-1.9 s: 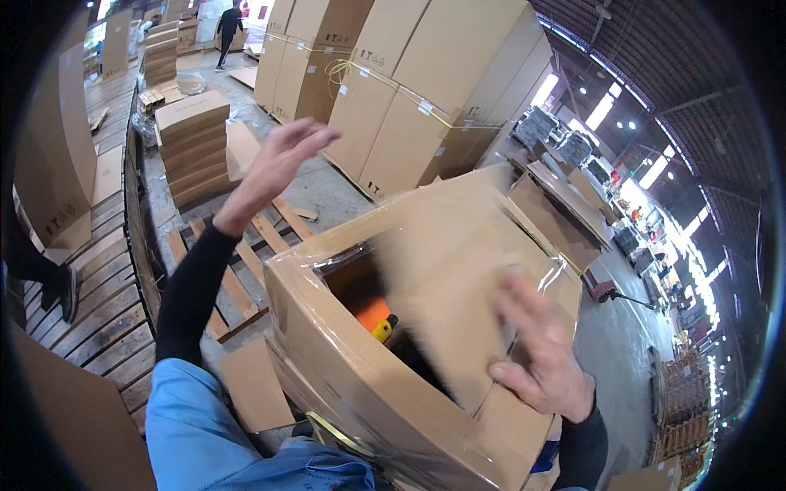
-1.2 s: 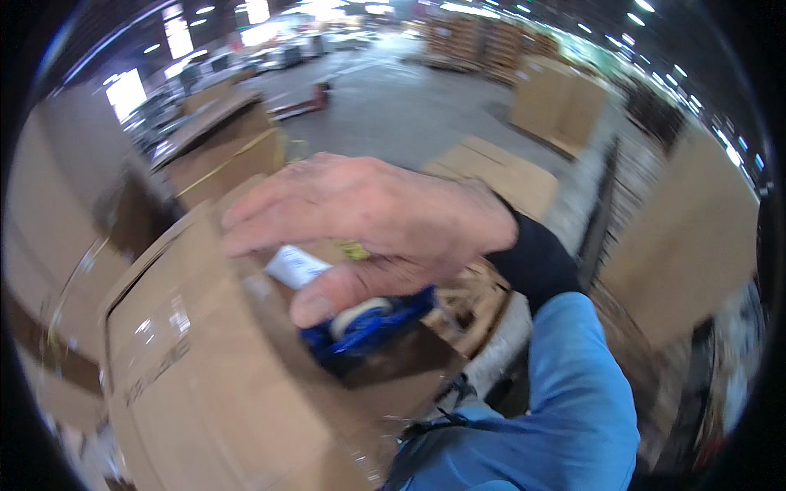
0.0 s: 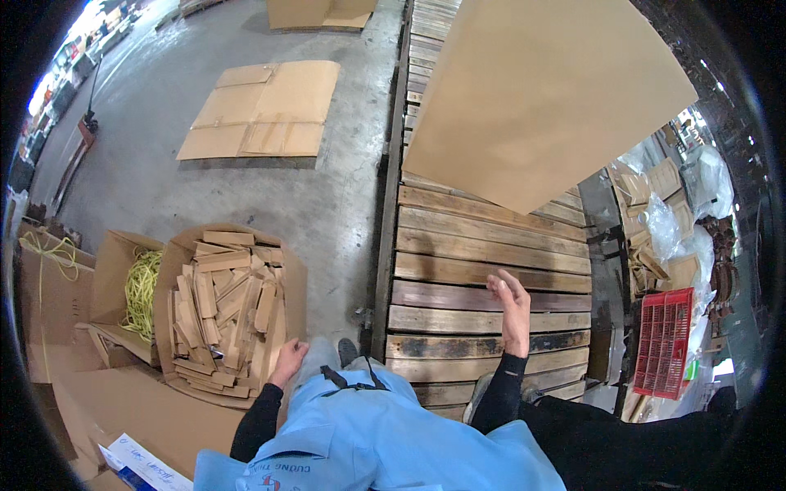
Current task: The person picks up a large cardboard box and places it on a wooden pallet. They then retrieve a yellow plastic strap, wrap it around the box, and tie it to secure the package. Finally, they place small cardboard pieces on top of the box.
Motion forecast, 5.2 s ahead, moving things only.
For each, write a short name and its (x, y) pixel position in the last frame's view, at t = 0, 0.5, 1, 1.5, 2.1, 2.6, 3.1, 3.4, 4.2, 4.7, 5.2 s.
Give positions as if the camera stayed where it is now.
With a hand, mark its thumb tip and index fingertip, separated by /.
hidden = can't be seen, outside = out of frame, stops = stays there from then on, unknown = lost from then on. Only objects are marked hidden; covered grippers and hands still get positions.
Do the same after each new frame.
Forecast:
large sealed cardboard box: (540, 98) (540, 98) (524, 48) (492, 90) (495, 100) (500, 103) (484, 121) stops
dark metal flask: (324, 118) (324, 118) (324, 118) (324, 118) (324, 118) (324, 118) (324, 118) (324, 118) (324, 118) (332, 324) (325, 325)
left hand: (306, 347)/(300, 350) (340, 286)/(336, 285) (306, 212)/(301, 216) (299, 246)/(291, 254) (283, 250)/(273, 258) (294, 253)/(288, 259) (302, 286)/(300, 296) (346, 318)/(351, 331) (395, 382)/(407, 386) (393, 385)/(412, 398) (396, 379)/(407, 385)
right hand: (498, 281)/(496, 270) (504, 243)/(504, 239) (538, 90)/(559, 99) (537, 73)/(565, 89) (531, 78)/(557, 76) (539, 81)/(561, 79) (414, 213)/(415, 207) (331, 133)/(329, 132) (338, 320)/(331, 329) (344, 322)/(344, 328) (330, 323)/(321, 329)

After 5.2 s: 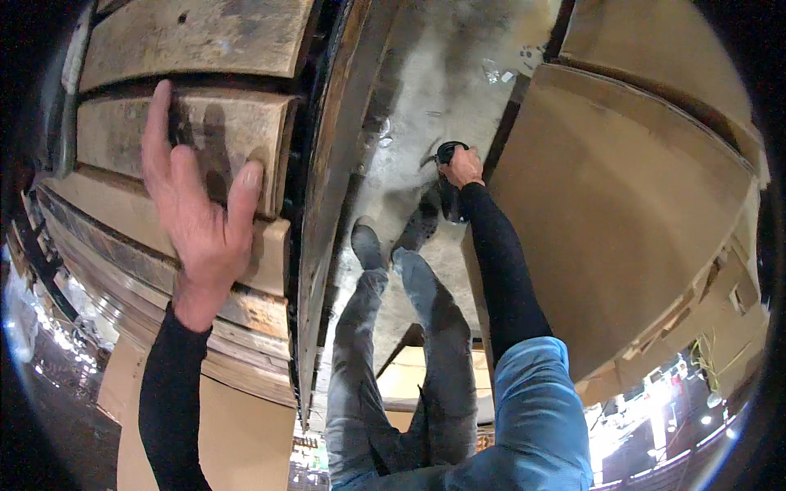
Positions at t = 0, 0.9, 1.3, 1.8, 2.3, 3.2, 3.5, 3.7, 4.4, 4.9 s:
dark metal flask: (452, 176) (484, 129) (504, 137) stops
scrap of clear packing tape: hidden hidden hidden hidden hidden hidden (486, 330) (496, 343) (495, 362) (460, 387)
left hand: (252, 159)/(206, 130) (253, 157)/(207, 131) (239, 161)/(198, 148) (276, 306)/(249, 291) (275, 302)/(249, 287) (266, 309)/(244, 293) (264, 309)/(243, 293) (267, 310)/(245, 294) (273, 310)/(253, 299) (282, 310)/(259, 296)
right hand: (440, 166)/(459, 155) (472, 142)/(494, 135) (435, 249)/(453, 234) (448, 346)/(457, 337) (479, 360)/(476, 354) (509, 352)/(514, 354) (483, 335)/(497, 330) (491, 339)/(498, 343) (507, 353)/(498, 353) (470, 380)/(465, 369)

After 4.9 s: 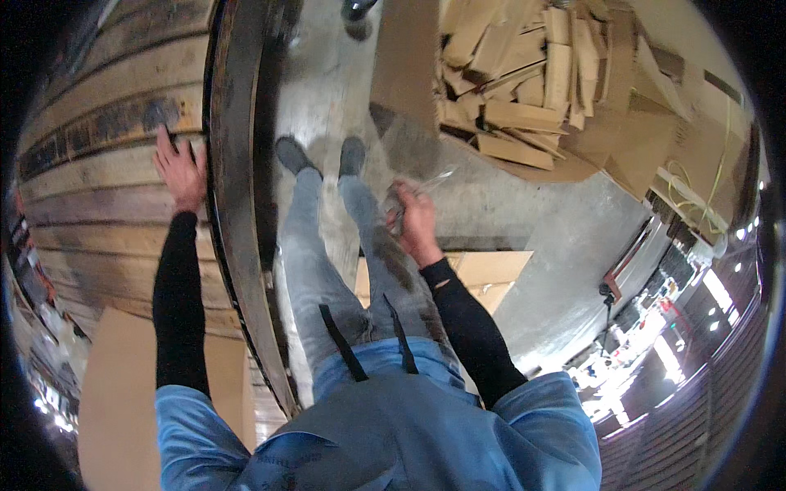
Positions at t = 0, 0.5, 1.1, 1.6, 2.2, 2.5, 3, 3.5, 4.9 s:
large sealed cardboard box: (141, 387) (141, 387) (141, 387) (141, 387) (141, 387) (141, 387) (141, 387) (141, 387) (147, 466)
scrap of clear packing tape: (395, 209) (318, 267) (291, 218) hidden hidden hidden (224, 238) hidden hidden
left hand: (203, 142)/(186, 137) (315, 255)/(309, 225) (290, 256)/(297, 212) (245, 153)/(246, 107) (183, 190)/(243, 99) (175, 217)/(239, 98) (120, 228)/(167, 169) (193, 302)/(197, 286) outside
right hand: (400, 189)/(392, 184) (301, 259)/(298, 267) (281, 187)/(253, 188) (256, 150)/(240, 171) (232, 184)/(226, 105) (217, 185)/(196, 101) (221, 346)/(175, 331) unknown

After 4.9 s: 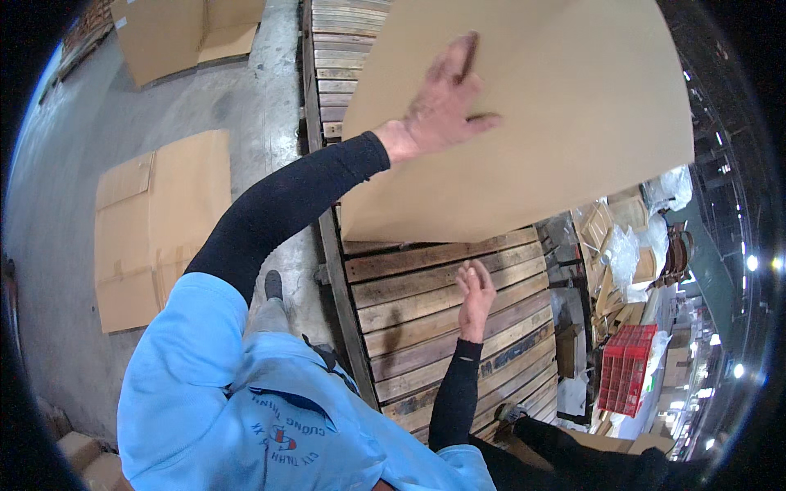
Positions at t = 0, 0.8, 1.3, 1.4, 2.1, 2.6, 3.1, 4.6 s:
large sealed cardboard box: (522, 123) (479, 60) (482, 85) (481, 87) (478, 60) outside (464, 44) outside
left hand: (497, 124)/(487, 79) (434, 34)/(416, 3) outside outside outside outside outside outside
right hand: (472, 271)/(475, 263) (497, 142)/(512, 161) (550, 213)/(563, 210) (556, 218)/(571, 217) (492, 134)/(496, 143) outside (409, 137)/(419, 144) outside

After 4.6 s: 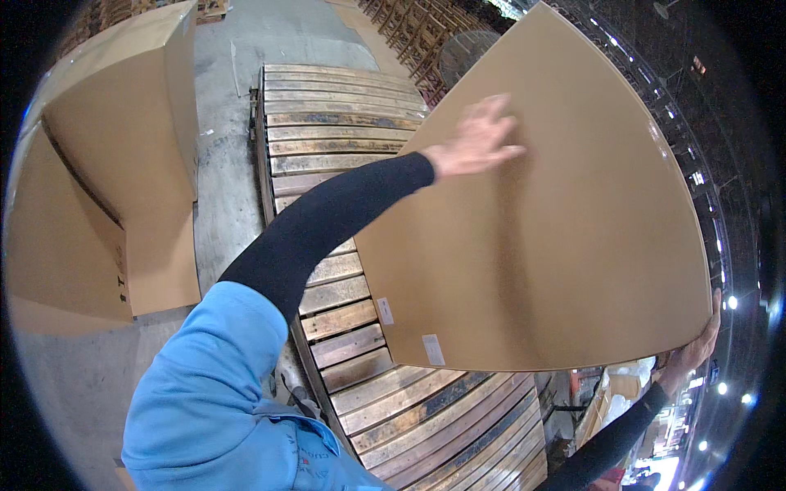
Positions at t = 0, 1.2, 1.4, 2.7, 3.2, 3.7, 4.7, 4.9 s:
large sealed cardboard box: (540, 221) (168, 276) (98, 285) (188, 244) (168, 262) (208, 249) (183, 258) (152, 264)
left hand: (518, 155)/(507, 126) (202, 170)/(280, 86) (76, 266)/(113, 231) (136, 350)/(144, 342) (168, 348)/(169, 356) (173, 323)/(161, 320) (118, 306)/(118, 290) (93, 309)/(96, 295)
right hand: (710, 320)/(717, 297) outside outside (205, 274)/(196, 252) (163, 280)/(159, 265) (346, 148)/(356, 140) (359, 305)/(359, 309) (317, 328)/(331, 338)

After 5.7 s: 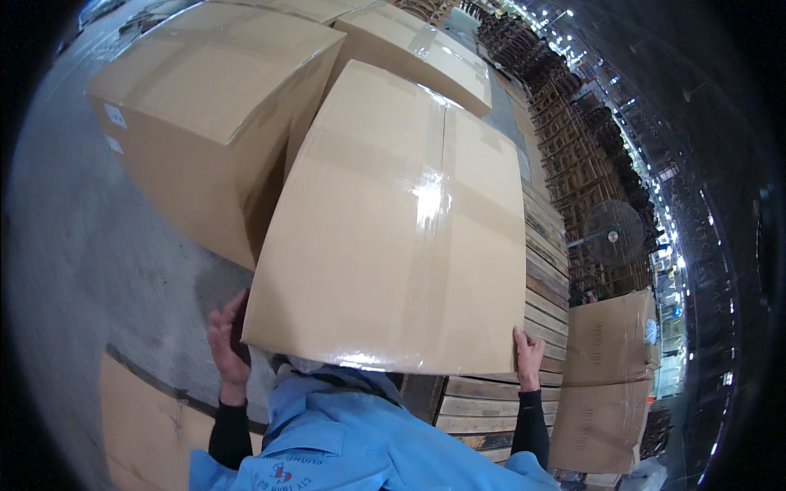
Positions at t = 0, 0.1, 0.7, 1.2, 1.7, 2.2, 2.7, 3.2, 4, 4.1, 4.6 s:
large sealed cardboard box: (393, 227) (404, 219) (376, 190) (389, 175) (392, 158) (369, 168) (354, 155) (336, 163) (337, 212) (340, 213) (346, 216)
left hand: (221, 312)/(244, 288) (223, 311)/(249, 278) (184, 218)/(194, 208) (225, 254)/(227, 243) (198, 193)/(186, 173) (201, 190)/(195, 161) (211, 189)/(213, 166) (211, 172)/(212, 173) (233, 151)/(229, 164) (236, 151)/(232, 165) (243, 172)/(240, 178)
right hand: (518, 331)/(512, 336) (523, 321)/(515, 324) (479, 307)/(482, 286) (499, 277)/(496, 262) (482, 263)/(482, 249) (476, 269)/(475, 257) (480, 220)/(481, 214) (486, 204)/(485, 206) (500, 183)/(491, 191) (502, 184)/(492, 193) (468, 185)/(473, 173)

